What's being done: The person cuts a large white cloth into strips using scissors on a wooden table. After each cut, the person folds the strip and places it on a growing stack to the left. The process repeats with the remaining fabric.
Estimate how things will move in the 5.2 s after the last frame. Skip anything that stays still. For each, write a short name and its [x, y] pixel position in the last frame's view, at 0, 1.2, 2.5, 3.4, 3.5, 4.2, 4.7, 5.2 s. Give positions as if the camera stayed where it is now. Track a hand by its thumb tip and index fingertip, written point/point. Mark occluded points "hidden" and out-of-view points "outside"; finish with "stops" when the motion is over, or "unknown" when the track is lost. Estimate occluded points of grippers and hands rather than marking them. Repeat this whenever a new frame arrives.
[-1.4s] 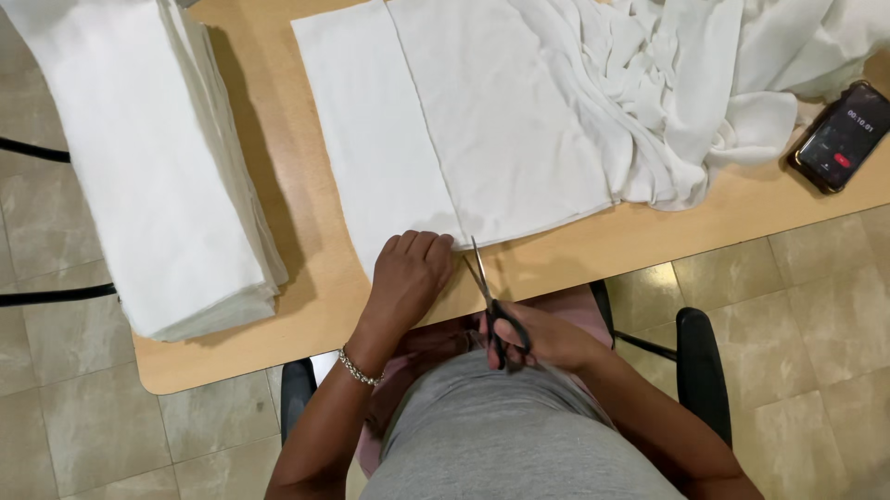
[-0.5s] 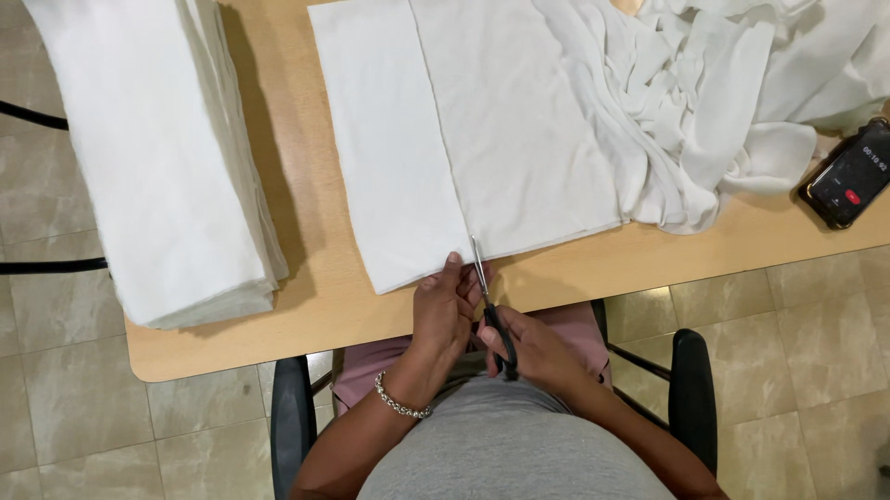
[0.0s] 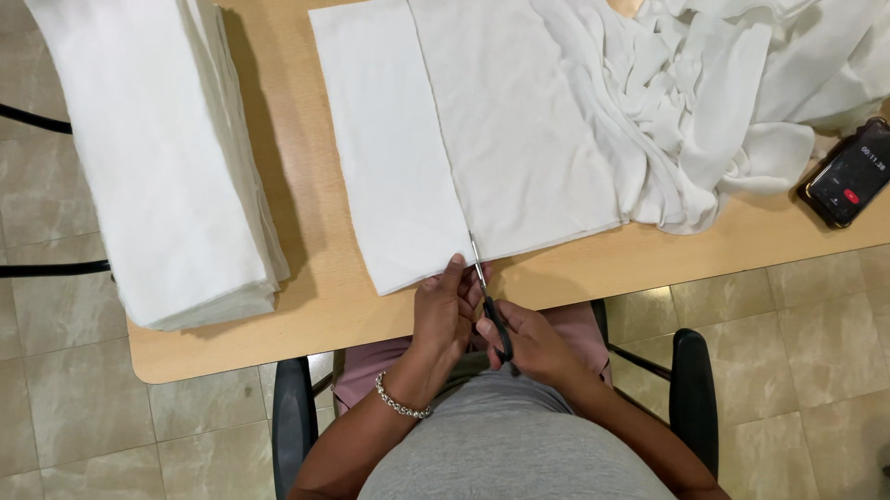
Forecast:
black-handled scissors: [487, 297] [487, 284] [484, 256] [478, 243] [477, 237] [461, 192] [454, 207] [449, 200]
white cloth strip: [391, 143] [394, 145] [391, 149] [388, 149] [387, 148] [388, 110] [376, 123] [367, 125]
left hand: [459, 252]/[469, 270] [465, 247]/[471, 264] [469, 249]/[477, 282] [468, 247]/[482, 277] [468, 244]/[483, 274] [447, 217]/[456, 230] [440, 234]/[448, 248] [437, 235]/[447, 250]
right hand: [476, 321]/[483, 342] [473, 304]/[487, 326] [470, 273]/[483, 299] [459, 255]/[471, 281] [465, 248]/[471, 274] [446, 200]/[452, 223] [437, 219]/[446, 243] [432, 206]/[443, 233]

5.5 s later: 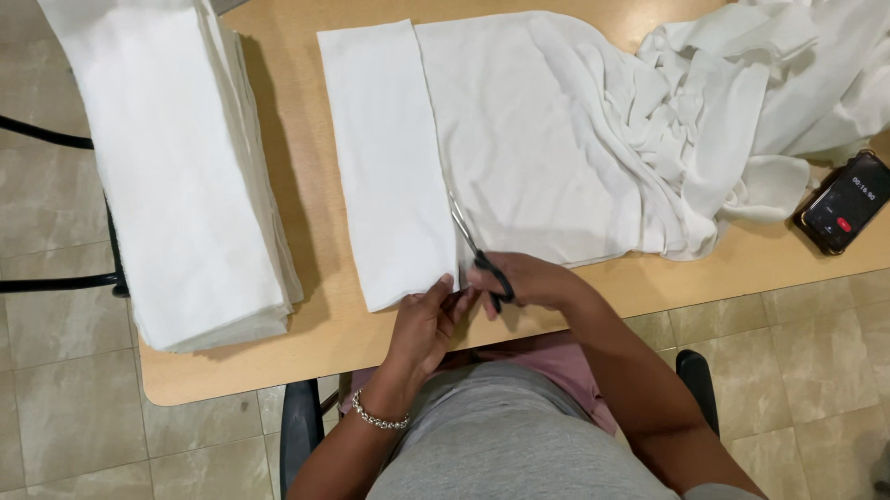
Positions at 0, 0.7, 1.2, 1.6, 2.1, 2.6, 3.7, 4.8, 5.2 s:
black-handled scissors: [477, 253] [603, 58] [600, 64] [488, 240] [469, 204] [466, 201] [459, 191] [453, 175] [453, 165]
large white cloth: [626, 139] [642, 102] [629, 96] stops
left hand: [453, 270]/[462, 293] [459, 257]/[459, 273] [462, 235]/[470, 255] [457, 239]/[475, 264] [463, 237]/[476, 260] [461, 242]/[477, 247] [462, 243]/[475, 260] [463, 249]/[470, 279] [465, 248]/[471, 279]
right hand: [460, 275]/[475, 289] [563, 86]/[599, 49] [563, 96]/[573, 94] [489, 231]/[492, 287] [451, 214]/[463, 246] [446, 214]/[465, 243] [438, 201]/[460, 233] [432, 181]/[454, 214] [430, 172]/[454, 204]

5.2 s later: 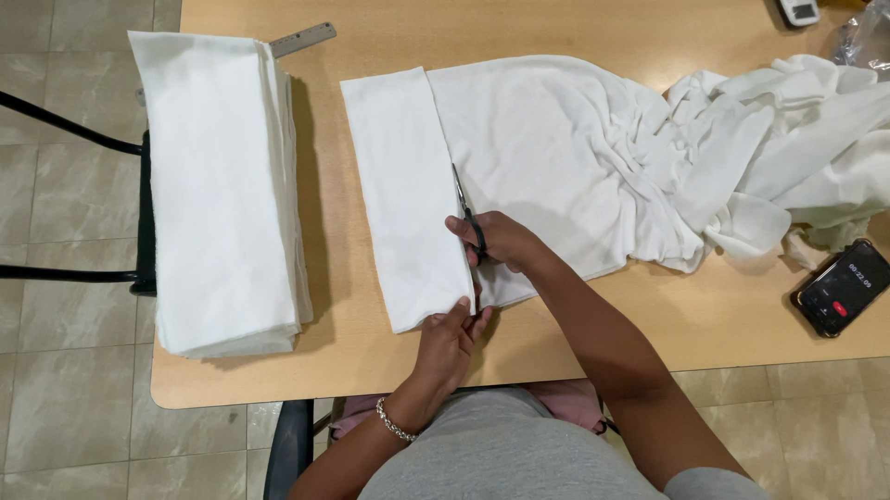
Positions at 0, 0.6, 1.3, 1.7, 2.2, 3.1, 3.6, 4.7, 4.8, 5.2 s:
black-handled scissors: [467, 211] [464, 204] [459, 186] [461, 189] [457, 184] [452, 171] [450, 162] [442, 144] stops
left hand: [470, 290]/[473, 320] [468, 288]/[469, 319] [467, 288]/[471, 319] [484, 320]/[493, 325] [505, 316]/[512, 288] [506, 322]/[508, 294] [507, 326]/[508, 295] [505, 327]/[507, 296] [504, 322]/[507, 301] [419, 66]/[410, 49]
right hand: [445, 216]/[464, 246] [441, 207]/[462, 237] [438, 182]/[456, 217] [437, 189]/[459, 221] [430, 179]/[455, 212] [426, 170]/[453, 201] [424, 162]/[450, 193] [420, 144]/[444, 180] [420, 145]/[447, 180] [420, 141]/[441, 176]

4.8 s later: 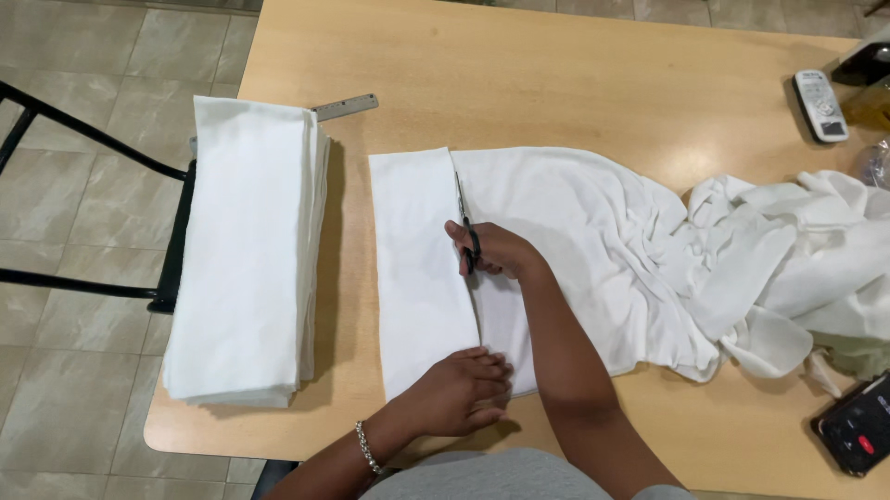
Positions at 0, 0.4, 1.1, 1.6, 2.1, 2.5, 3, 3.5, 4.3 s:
black-handled scissors: [464, 222] [468, 222] [467, 214] [465, 218] [458, 217] [454, 218] [453, 214] [456, 205] [450, 189]
left hand: [505, 416]/[510, 391] [453, 147]/[446, 131] [451, 121]/[456, 110] [470, 335]/[471, 320] [503, 390]/[510, 338] stops
right hand: [444, 224]/[465, 259] [444, 220]/[460, 252] [444, 220]/[463, 250] [444, 221]/[462, 250] [441, 213]/[453, 248] [434, 215]/[450, 249] [432, 215]/[456, 246] [436, 207]/[456, 236] [431, 184]/[450, 220]

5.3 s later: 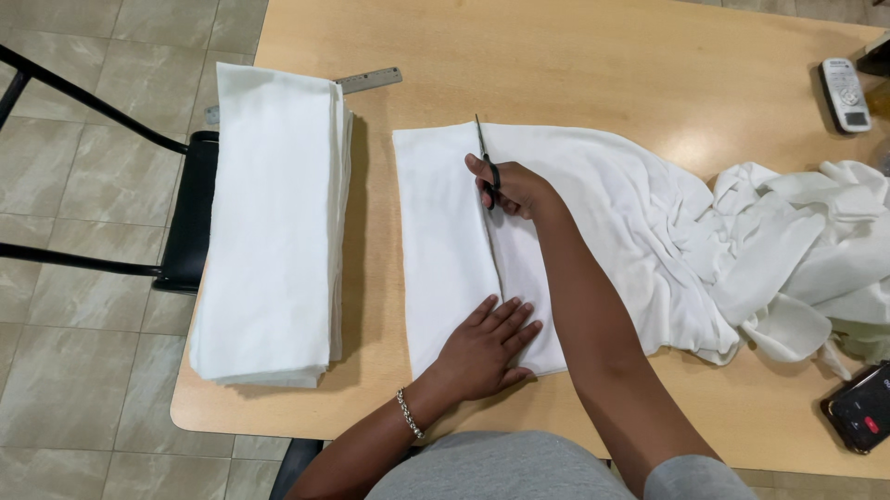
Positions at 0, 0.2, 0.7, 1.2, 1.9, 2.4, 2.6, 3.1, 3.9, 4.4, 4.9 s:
black-handled scissors: [487, 158] [485, 155] [484, 147] [489, 144] [626, 304] [634, 311] stops
white cloth strip: [445, 247] [445, 247] [445, 247] [445, 247] [445, 247] [445, 247] [450, 249] [442, 262] [315, 245] [270, 238] [272, 229]
left hand: [532, 373]/[540, 323] [533, 374]/[540, 323] [532, 375]/[540, 323] [532, 375]/[540, 324] [534, 380]/[539, 329] [530, 379]/[538, 330] [529, 377]/[534, 328] [485, 310]/[415, 276] [270, 401]/[282, 379] [270, 360]/[276, 356] [232, 374]/[179, 376]
right hand: [463, 153]/[480, 190] [460, 152]/[481, 187] [458, 143]/[479, 179] [459, 154]/[479, 176] [643, 314]/[668, 296] [458, 161]/[453, 140] [448, 142]/[449, 149] [468, 206]/[468, 182] [300, 60]/[290, 25] [274, 91]/[272, 84] [209, 100]/[189, 66]

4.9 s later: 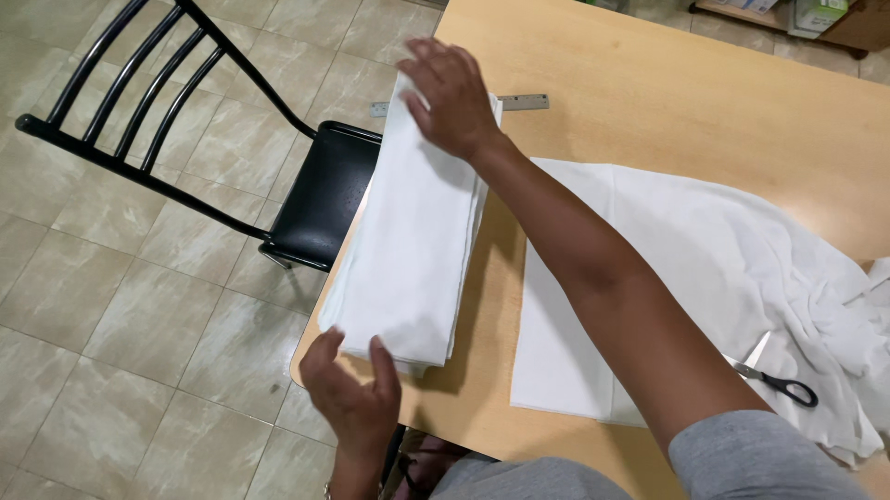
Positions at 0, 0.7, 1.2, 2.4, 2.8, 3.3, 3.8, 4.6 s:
large white cloth: [730, 285] [730, 285] [730, 285] [730, 285] [730, 285] [730, 285] [730, 285] [782, 348]
white cloth strip: [563, 312] [563, 312] [556, 318] [630, 387] [700, 404] [570, 289] [536, 277] [536, 277]
left hand: [375, 341]/[335, 331] [468, 322]/[446, 264] [526, 366]/[511, 356] [587, 373]/[578, 305] [670, 365]/[659, 291] [571, 326]/[568, 340] [729, 349]/[736, 308] [731, 358]/[731, 292]
right hand: [401, 93]/[396, 61] [498, 110]/[505, 88] [564, 242]/[566, 222] [630, 298]/[629, 274] [819, 329]/[802, 339] [754, 203]/[730, 174] [796, 290]/[826, 255] [841, 246]/[864, 250]

